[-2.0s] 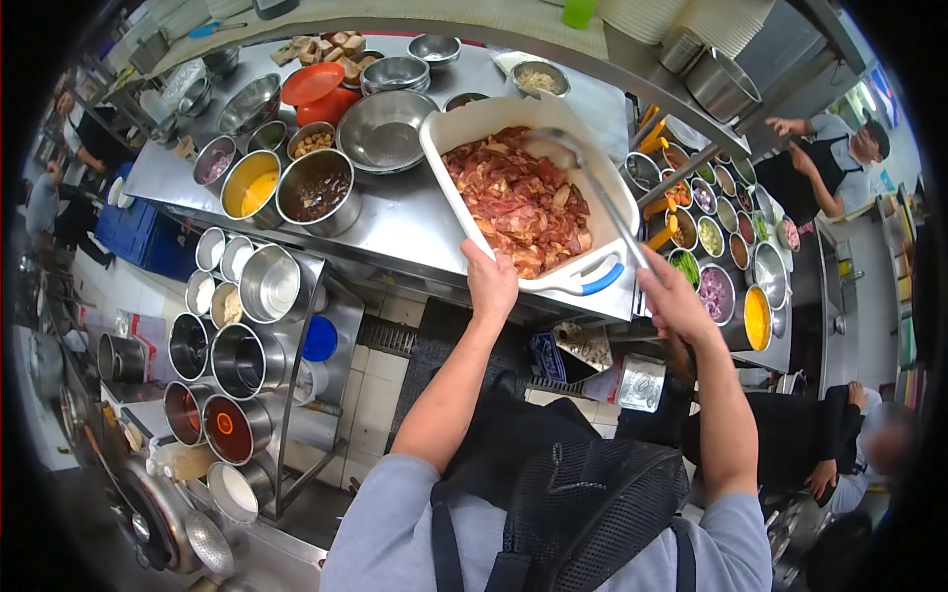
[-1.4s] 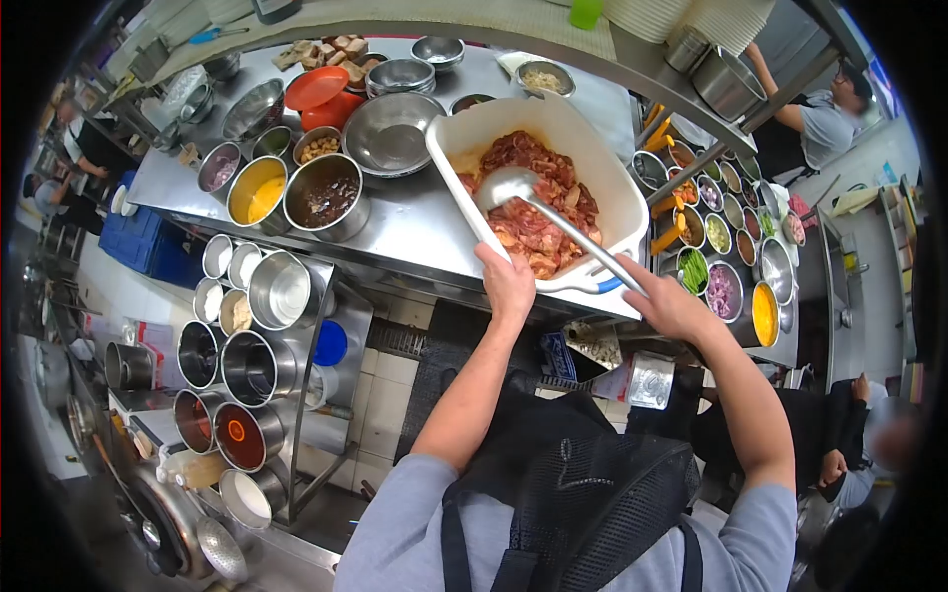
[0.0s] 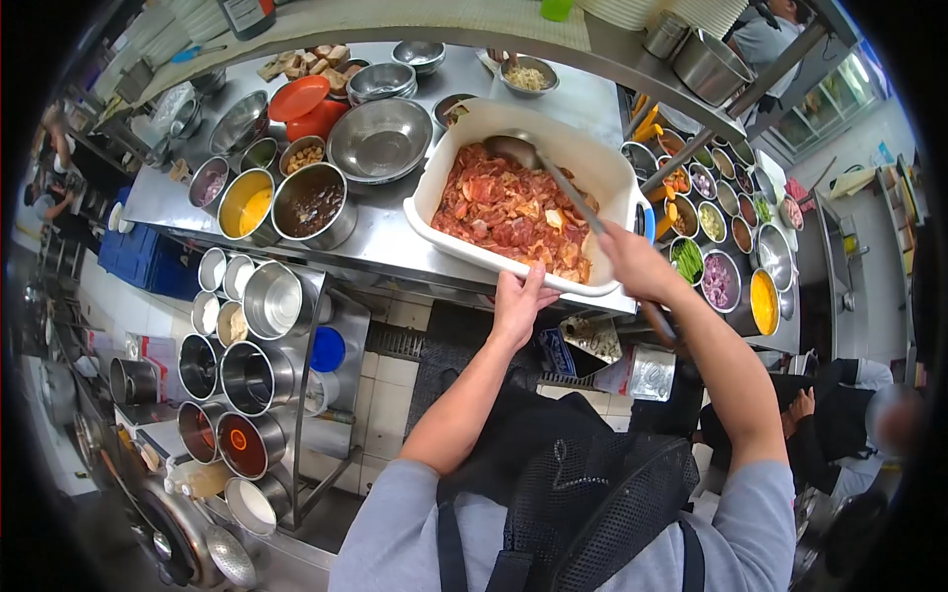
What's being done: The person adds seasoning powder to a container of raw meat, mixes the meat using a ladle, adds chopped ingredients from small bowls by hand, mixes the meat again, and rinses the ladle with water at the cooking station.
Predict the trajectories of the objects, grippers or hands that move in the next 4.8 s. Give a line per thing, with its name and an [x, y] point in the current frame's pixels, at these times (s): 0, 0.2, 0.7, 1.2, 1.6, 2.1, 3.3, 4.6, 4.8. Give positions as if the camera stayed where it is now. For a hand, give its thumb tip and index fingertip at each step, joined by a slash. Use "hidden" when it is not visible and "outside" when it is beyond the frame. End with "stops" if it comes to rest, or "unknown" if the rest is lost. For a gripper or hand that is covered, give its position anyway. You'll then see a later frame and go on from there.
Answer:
long steel ladle with wooden grip: [584, 210] [554, 233] [667, 279] [618, 232] [607, 250] [657, 261] [598, 189] [646, 240] [651, 233]
right hand: [604, 236]/[603, 226] [578, 269]/[574, 254] [723, 342]/[720, 306] [651, 298]/[649, 279] [662, 310]/[657, 276] [702, 295]/[694, 267] [627, 216]/[619, 200] [677, 287]/[664, 271] [675, 277]/[667, 267]

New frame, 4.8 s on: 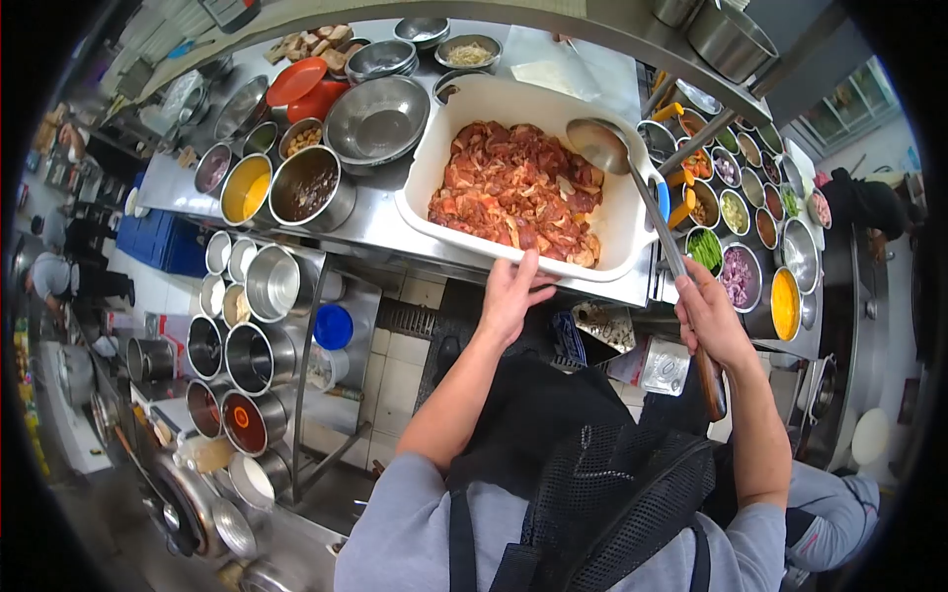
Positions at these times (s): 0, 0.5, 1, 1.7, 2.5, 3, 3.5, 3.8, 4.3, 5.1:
white plastic tub of raw meat: [532, 179] [506, 165] [480, 165] [491, 175] [482, 179] [472, 178] [479, 173] [493, 171] [501, 169] [459, 171]
long steel ladle with wooden grip: [658, 225] [590, 217] [456, 208] [604, 288] [556, 193] [616, 244] [622, 273] [580, 234] [580, 220] [581, 209]
left hand: [525, 248]/[532, 253] [434, 221]/[427, 224] [432, 221]/[427, 221] [433, 225]/[430, 221] [440, 231]/[432, 220] [431, 226]/[429, 214] [432, 225]/[430, 216] [436, 224]/[431, 217] [432, 225]/[432, 216] [425, 228]/[425, 221]
right hand: [681, 278]/[675, 264] [586, 245]/[601, 242] [454, 270]/[474, 228] [659, 433]/[659, 330] [592, 305]/[593, 237] [677, 347]/[686, 293] [686, 366]/[676, 296] [609, 310]/[617, 268] [579, 262]/[598, 245] [594, 273]/[613, 238]

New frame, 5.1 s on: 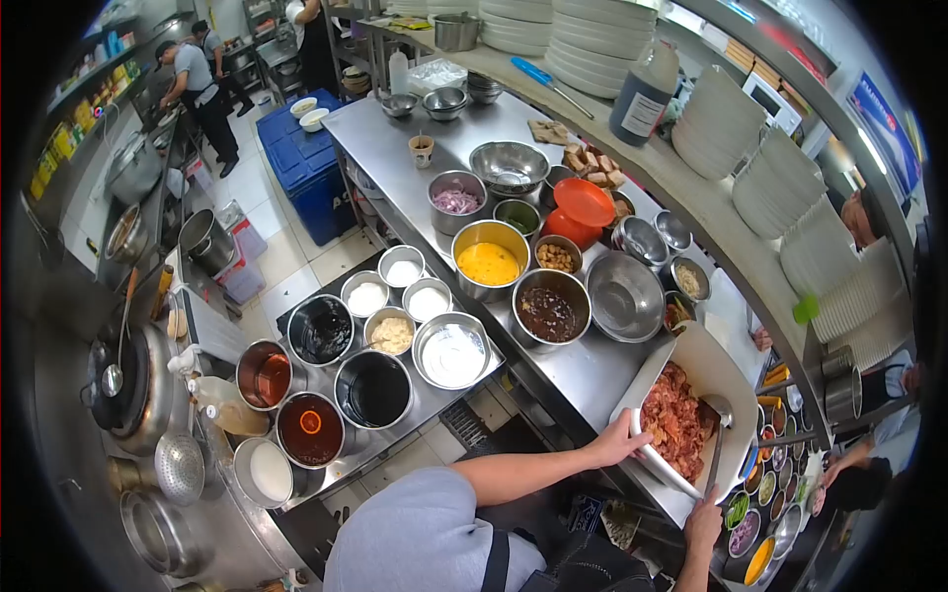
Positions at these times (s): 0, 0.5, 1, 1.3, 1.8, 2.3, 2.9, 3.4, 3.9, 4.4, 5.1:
white plastic tub of raw meat: [693, 411] [687, 406] [694, 413] [695, 416] [709, 437] [712, 443] [700, 436] [707, 438] [711, 441] [727, 456] [724, 453]
long steel ladle with wooden grip: [715, 462] [704, 439] [704, 482] [731, 515] [719, 509] [722, 493] [718, 475] [720, 479] [720, 483] [722, 506] [713, 514]
left hand: [650, 432]/[642, 421] [650, 431]/[638, 425] [652, 435]/[643, 424] [651, 435]/[644, 419] [660, 443]/[645, 443] [667, 452]/[651, 453] [663, 448]/[658, 453] [673, 458]/[661, 456] [671, 470]/[660, 470] [517, 478]/[513, 474] [677, 468]/[669, 475]
right hand: [700, 503]/[721, 487] [696, 472]/[697, 462] [698, 552]/[716, 519] [724, 577]/[743, 543] [699, 560]/[716, 540] [702, 544]/[724, 520] [706, 523]/[723, 499] [706, 529]/[726, 505] [701, 534]/[723, 509] [697, 548]/[719, 526] [684, 565]/[708, 545]

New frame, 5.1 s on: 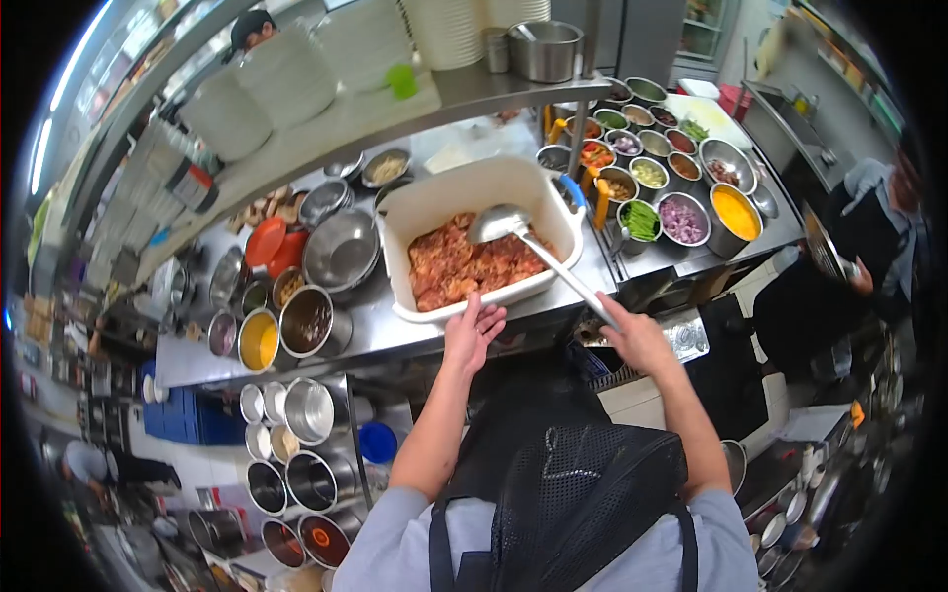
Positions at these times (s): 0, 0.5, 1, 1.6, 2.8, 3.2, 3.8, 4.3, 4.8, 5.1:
long steel ladle with wooden grip: [563, 274] [566, 250] [495, 230] [600, 252] [552, 259] [588, 230] [531, 228] [567, 249] [488, 245] [476, 224]
left hand: [472, 294]/[485, 302] [453, 298]/[469, 297] [455, 299]/[471, 296] [455, 300]/[469, 299] [452, 300]/[463, 299] [450, 300]/[460, 296] [453, 299]/[463, 295] stops
right hand: [607, 333]/[603, 295] [641, 294]/[620, 254] [550, 271]/[536, 240] [674, 278]/[645, 244] [626, 275]/[592, 246] [672, 241]/[633, 212] [583, 266]/[574, 242] [638, 275]/[618, 246] [529, 257]/[517, 235] [518, 248]/[510, 226]

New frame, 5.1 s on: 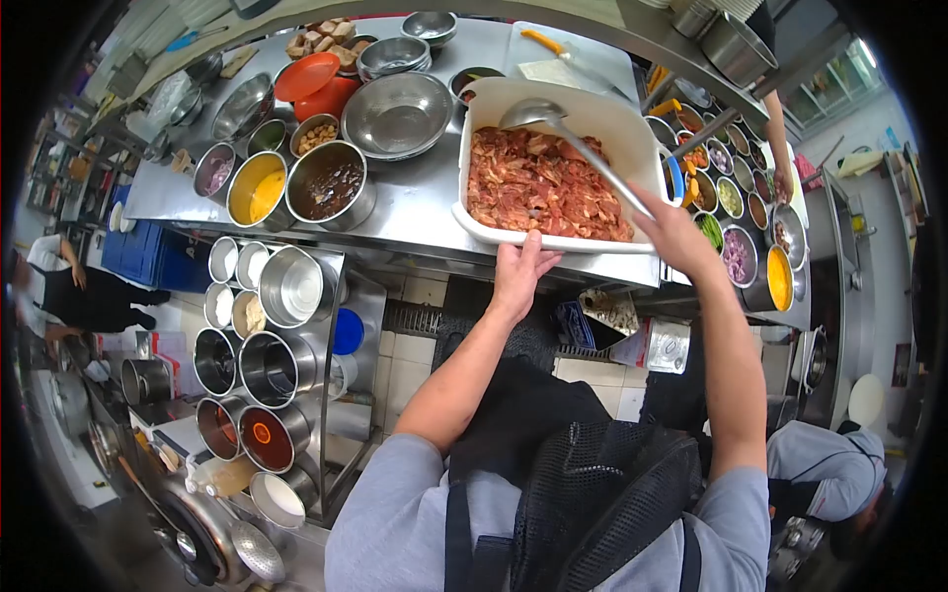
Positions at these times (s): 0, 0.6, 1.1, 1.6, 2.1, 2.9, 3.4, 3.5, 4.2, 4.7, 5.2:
long steel ladle with wooden grip: [600, 164] [648, 239] [635, 202] [629, 201] [641, 218] [638, 227] [622, 207] [627, 209] [663, 254] [655, 191] [635, 238]
small steel bowl of chopped vegetables: [477, 83] [477, 83] [477, 84] [468, 47] [349, 184] [424, 333] [436, 266] [441, 265] hidden hidden hidden
left hand: [534, 229]/[548, 232] [403, 109]/[394, 108] [470, 70]/[459, 70] [450, 37]/[454, 41] [329, 216]/[320, 212] [418, 354]/[403, 355] [428, 285]/[424, 281] [433, 268]/[428, 260] [447, 246]/[445, 242] [475, 213]/[482, 213] [479, 214]/[486, 217]
right hand: [636, 216]/[632, 187] [679, 309]/[684, 273] [655, 282]/[667, 255] [649, 279]/[660, 251] [669, 289]/[676, 260] [662, 281]/[668, 253] [652, 278]/[660, 250] [649, 277]/[658, 250] [707, 326]/[714, 286] [669, 290]/[686, 257] [626, 321]/[648, 298]

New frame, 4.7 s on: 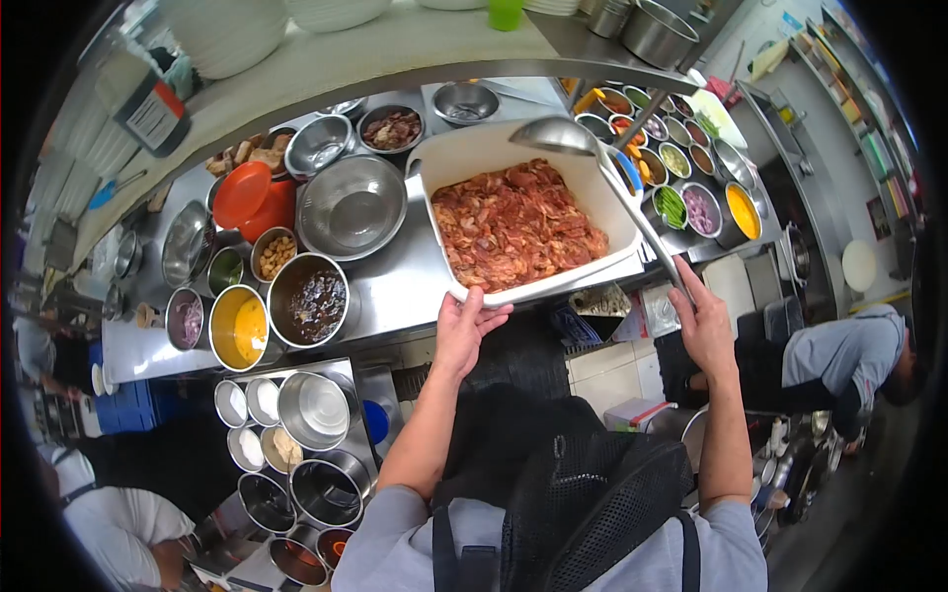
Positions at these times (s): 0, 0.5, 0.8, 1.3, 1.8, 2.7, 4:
long steel ladle with wooden grip: [634, 210] [622, 251] [681, 268] [755, 375] outside outside outside
left hand: [476, 288]/[478, 282] [481, 287]/[484, 285] [528, 324]/[522, 330] [656, 377]/[644, 371] [682, 403]/[687, 398] [613, 574]/[615, 564] outside
right hand: [675, 293]/[679, 259] [640, 326]/[651, 298] [691, 336]/[680, 313] [737, 432]/[736, 407] [651, 586]/outside outside outside

